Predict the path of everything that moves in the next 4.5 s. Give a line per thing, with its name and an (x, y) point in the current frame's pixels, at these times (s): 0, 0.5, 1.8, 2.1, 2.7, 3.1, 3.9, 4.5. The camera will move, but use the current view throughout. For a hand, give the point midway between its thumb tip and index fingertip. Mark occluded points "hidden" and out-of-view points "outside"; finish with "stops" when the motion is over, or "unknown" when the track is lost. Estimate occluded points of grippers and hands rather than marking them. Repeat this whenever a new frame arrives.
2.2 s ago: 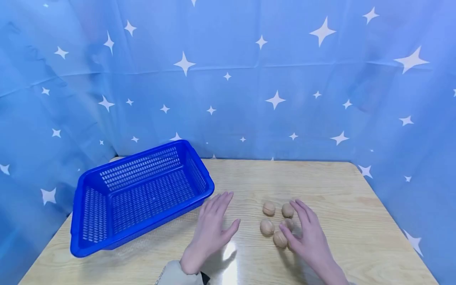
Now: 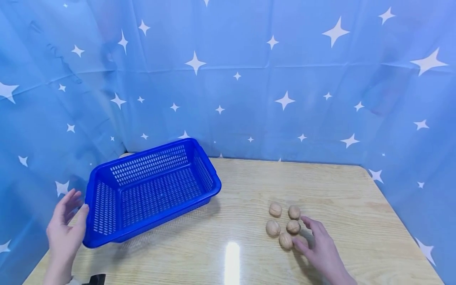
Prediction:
blue plastic basket: (152, 192) (152, 192) (152, 193) (156, 197) (172, 211) (178, 217) (186, 223) (186, 223)
walnut: (301, 241) (301, 241) (302, 244) (302, 244) (302, 244) (301, 241) (295, 220) (258, 193)
left hand: (84, 196) (80, 195) (97, 189) (101, 190) (119, 190) (126, 191) (134, 194) (135, 194)
right hand: (303, 229) (303, 233) (304, 245) (304, 245) (304, 245) (303, 242) (297, 221) (261, 194)

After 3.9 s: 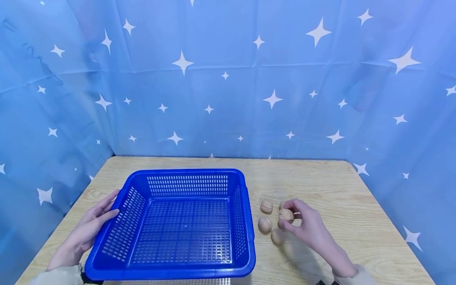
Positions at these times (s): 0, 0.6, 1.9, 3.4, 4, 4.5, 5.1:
walnut: (286, 215) (250, 191) (177, 182) (155, 201) (153, 202) (155, 202) (157, 201)
right hand: (288, 216) (253, 192) (178, 184) (157, 202) (156, 204) (154, 199) (172, 189)

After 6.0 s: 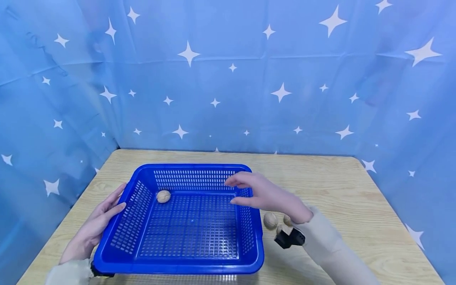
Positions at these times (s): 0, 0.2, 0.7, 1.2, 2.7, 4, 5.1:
walnut: (283, 231) (283, 231) (283, 231) (283, 231) (280, 217) (242, 193) (196, 178)
right hand: (234, 193) (247, 197) (277, 214) (284, 229) (285, 217) (245, 195) (198, 179)

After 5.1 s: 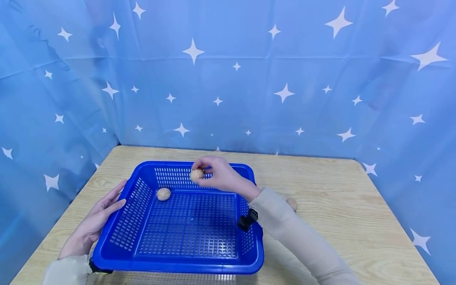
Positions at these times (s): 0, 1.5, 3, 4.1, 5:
walnut: (197, 176) (178, 195) stops
right hand: (199, 177) (180, 196) (184, 178) (240, 187) (273, 208)

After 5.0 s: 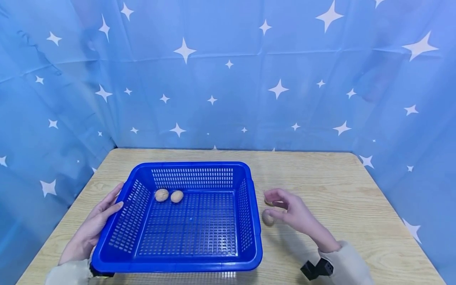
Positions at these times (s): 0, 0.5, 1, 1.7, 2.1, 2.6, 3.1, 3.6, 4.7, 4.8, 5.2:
walnut: (268, 217) (268, 217) (268, 218) (270, 210) (269, 197) (262, 185) (238, 177) (208, 181) (188, 192) (188, 193) (188, 197)
right hand: (270, 204) (273, 214) (272, 218) (274, 212) (273, 198) (266, 185) (241, 178) (211, 182) (192, 194) (192, 196) (193, 199)

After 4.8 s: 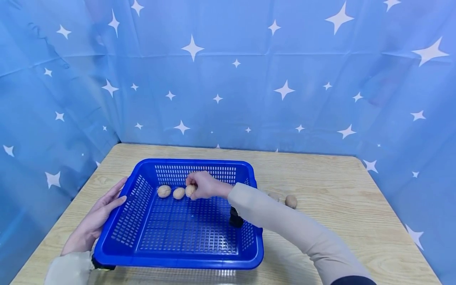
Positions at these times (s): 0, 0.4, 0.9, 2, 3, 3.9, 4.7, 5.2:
right hand: (195, 193) (195, 197) (197, 197) (196, 196) (227, 169) (278, 177) (297, 193) (296, 198)

